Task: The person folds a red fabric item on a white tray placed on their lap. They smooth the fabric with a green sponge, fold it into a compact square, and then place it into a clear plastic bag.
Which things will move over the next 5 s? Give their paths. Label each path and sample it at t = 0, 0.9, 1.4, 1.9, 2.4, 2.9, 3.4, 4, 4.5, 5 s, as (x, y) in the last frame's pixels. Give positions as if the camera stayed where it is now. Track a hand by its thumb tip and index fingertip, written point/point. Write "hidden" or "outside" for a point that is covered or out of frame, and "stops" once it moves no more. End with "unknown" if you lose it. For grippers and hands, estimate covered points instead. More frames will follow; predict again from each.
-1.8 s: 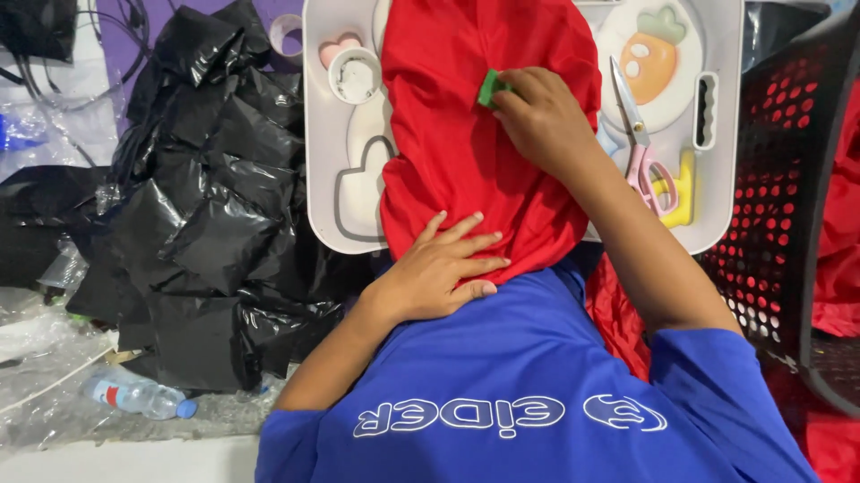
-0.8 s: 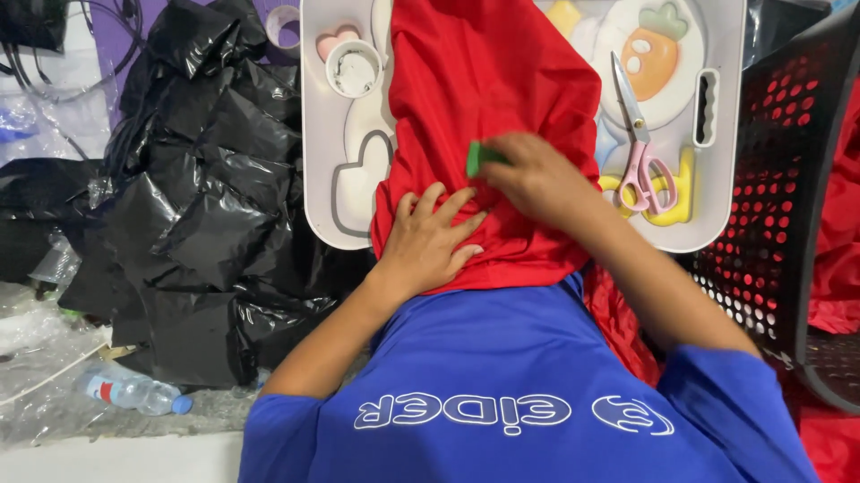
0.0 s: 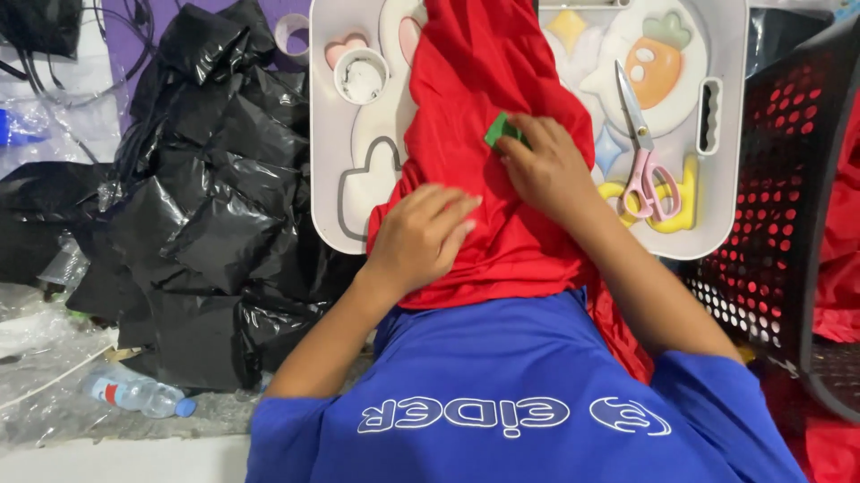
red fabric cover with black trim: (484, 161) (495, 176) (494, 175) (503, 156) (503, 157) (496, 161) (492, 171) stops
green sponge: (501, 131) (463, 132) (479, 77) (521, 63) (564, 49) (581, 112) (612, 112) (611, 126) (594, 131) (584, 136)
left hand: (476, 224)/(477, 199) (489, 219)/(488, 172) (486, 191)/(482, 158) (489, 204)/(490, 160) (469, 182)/(470, 144) (445, 89)/(443, 78) (414, 89)/(433, 96) (411, 132)/(389, 116) (419, 74)/(445, 87) (424, 70)/(424, 35)
right hand: (506, 154)/(500, 139) (469, 141)/(464, 128) (494, 99)/(487, 84) unknown

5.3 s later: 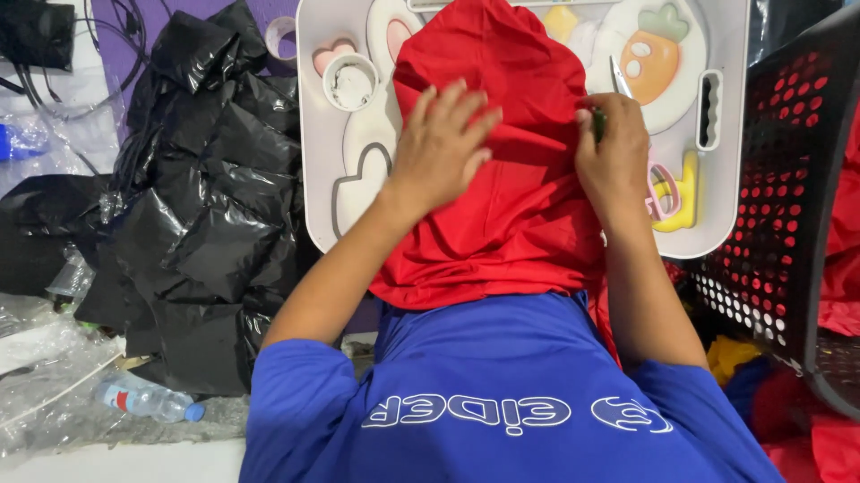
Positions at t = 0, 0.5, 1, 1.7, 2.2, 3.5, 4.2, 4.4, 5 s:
red fabric cover with black trim: (497, 161) (489, 156) (500, 157) (498, 148) (500, 150) (466, 147) (457, 135) (445, 131) (425, 104)
green sponge: (597, 125) (505, 119) (485, 50) (475, 54) (533, 63) (713, 149) (705, 170) stops
left hand: (484, 141)/(495, 102) (487, 195)/(492, 162) (486, 199)/(494, 169) (487, 199)/(495, 167) (480, 193)/(493, 158) (406, 185)/(407, 174) (445, 204)/(448, 197) (434, 174)/(436, 167) (444, 190)/(444, 177)
right hand: (584, 116)/(590, 101) (522, 128)/(506, 72) (502, 61)/(500, 48) (496, 67)/(483, 45) (542, 85)/(543, 69) (724, 157)/(742, 130) (525, 291)/(536, 224) (497, 237)/(493, 215) (500, 201)/(488, 149)

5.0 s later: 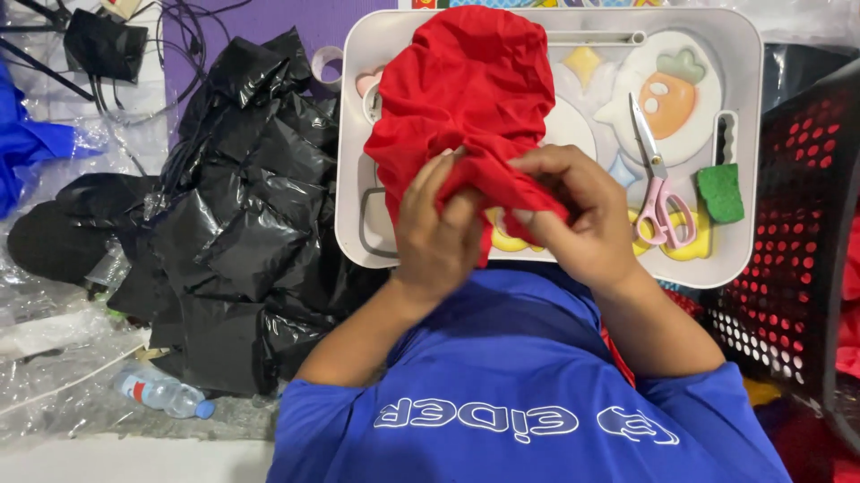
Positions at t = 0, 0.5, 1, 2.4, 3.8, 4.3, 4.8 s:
red fabric cover with black trim: (464, 121) (432, 135) (365, 107) (500, 164) (538, 127) (520, 117) (568, 81)
left hand: (475, 199)/(477, 187) (300, 132)/(284, 124) (48, 142)/(69, 77) (331, 143)/(331, 128) (225, 82)/(222, 42) (249, 39)/(266, 1) unknown
right hand: (528, 212)/(520, 163) (547, 176)/(536, 119) (682, 63)/(699, 42) (719, 143)/(724, 126) (851, 133)/(849, 112) (808, 172)/(796, 135) (806, 226)/(789, 220)

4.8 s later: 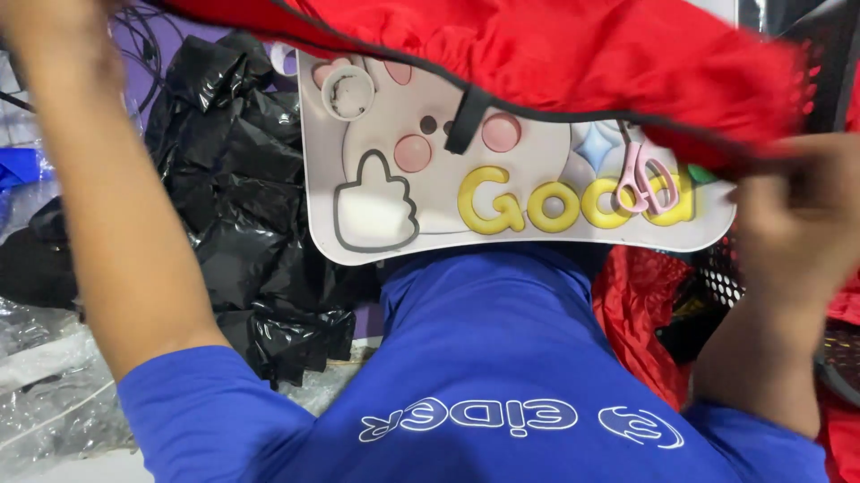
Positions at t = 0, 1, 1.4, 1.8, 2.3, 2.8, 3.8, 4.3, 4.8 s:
red fabric cover with black trim: (524, 54) (468, 64) (475, 51) (466, 52) (457, 68) (454, 71) (447, 94) (451, 97) (439, 89)
right hand: (775, 181)/(758, 176) (655, 209)/(664, 191) (633, 229)/(647, 206) (585, 245)/(598, 229) (570, 253)/(585, 239) (564, 240)/(564, 224) (580, 227)/(580, 216) (547, 56)/(555, 54) (527, 213)/(525, 170)

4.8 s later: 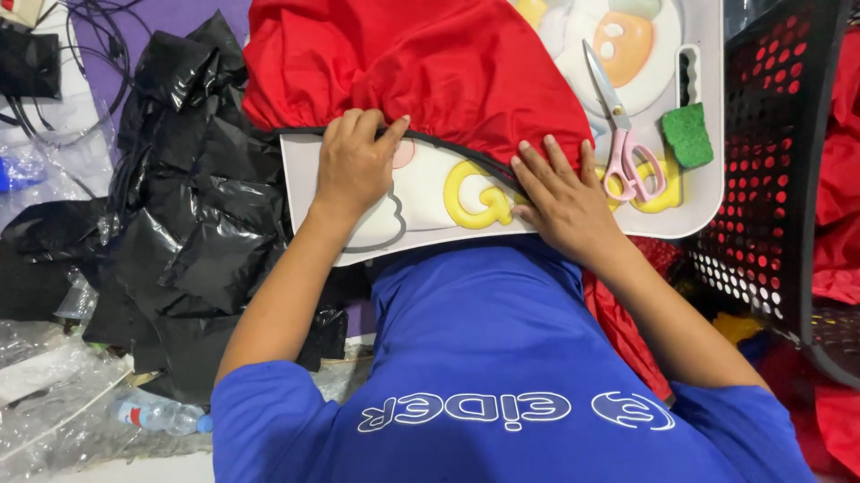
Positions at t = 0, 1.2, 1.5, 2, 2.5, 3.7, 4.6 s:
red fabric cover with black trim: (423, 78) (448, 90) (462, 91) (489, 88) (496, 94) (457, 103) (453, 117)
left hand: (395, 138)/(406, 125) (475, 169)/(484, 142) (484, 167)/(491, 138) (366, 137)/(350, 113) (257, 151)/(260, 161) (340, 183)/(343, 171) (342, 188)/(340, 188)
right hand: (517, 202)/(514, 159) (666, 187)/(657, 172) (705, 164)/(705, 159) (722, 146)/(750, 153) (772, 153)/(807, 125) (351, 189)/(338, 172) (500, 187)/(489, 153)

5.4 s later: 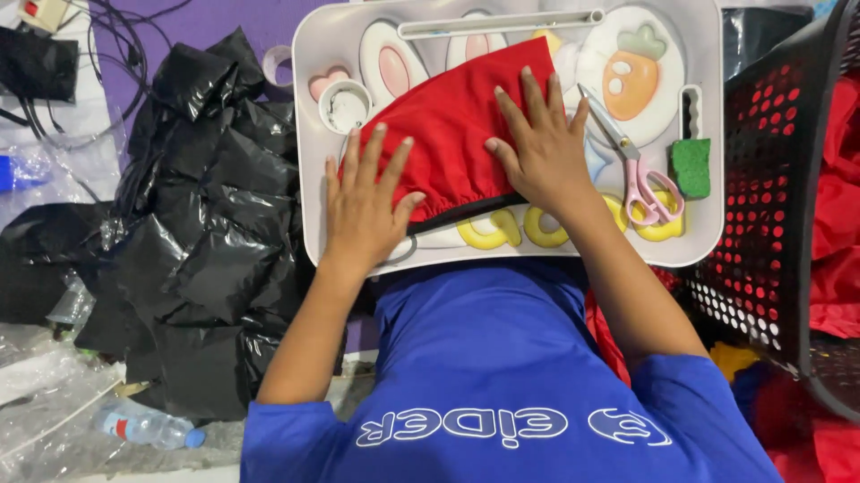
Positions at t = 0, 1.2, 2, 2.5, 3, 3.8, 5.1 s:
red fabric cover with black trim: (457, 141) (458, 136) (459, 146) (477, 136) (492, 83) (458, 133) (445, 137)
left hand: (421, 195)/(406, 140) (453, 201)/(433, 126) (489, 61)/(483, 42) (497, 37)/(507, 6) unknown
right hand: (491, 140)/(503, 92) (484, 111)/(501, 59) (481, 171)/(502, 113) (538, 161)/(582, 126) (564, 157)/(572, 158) (485, 140)/(488, 92) (535, 69)/(568, 2)

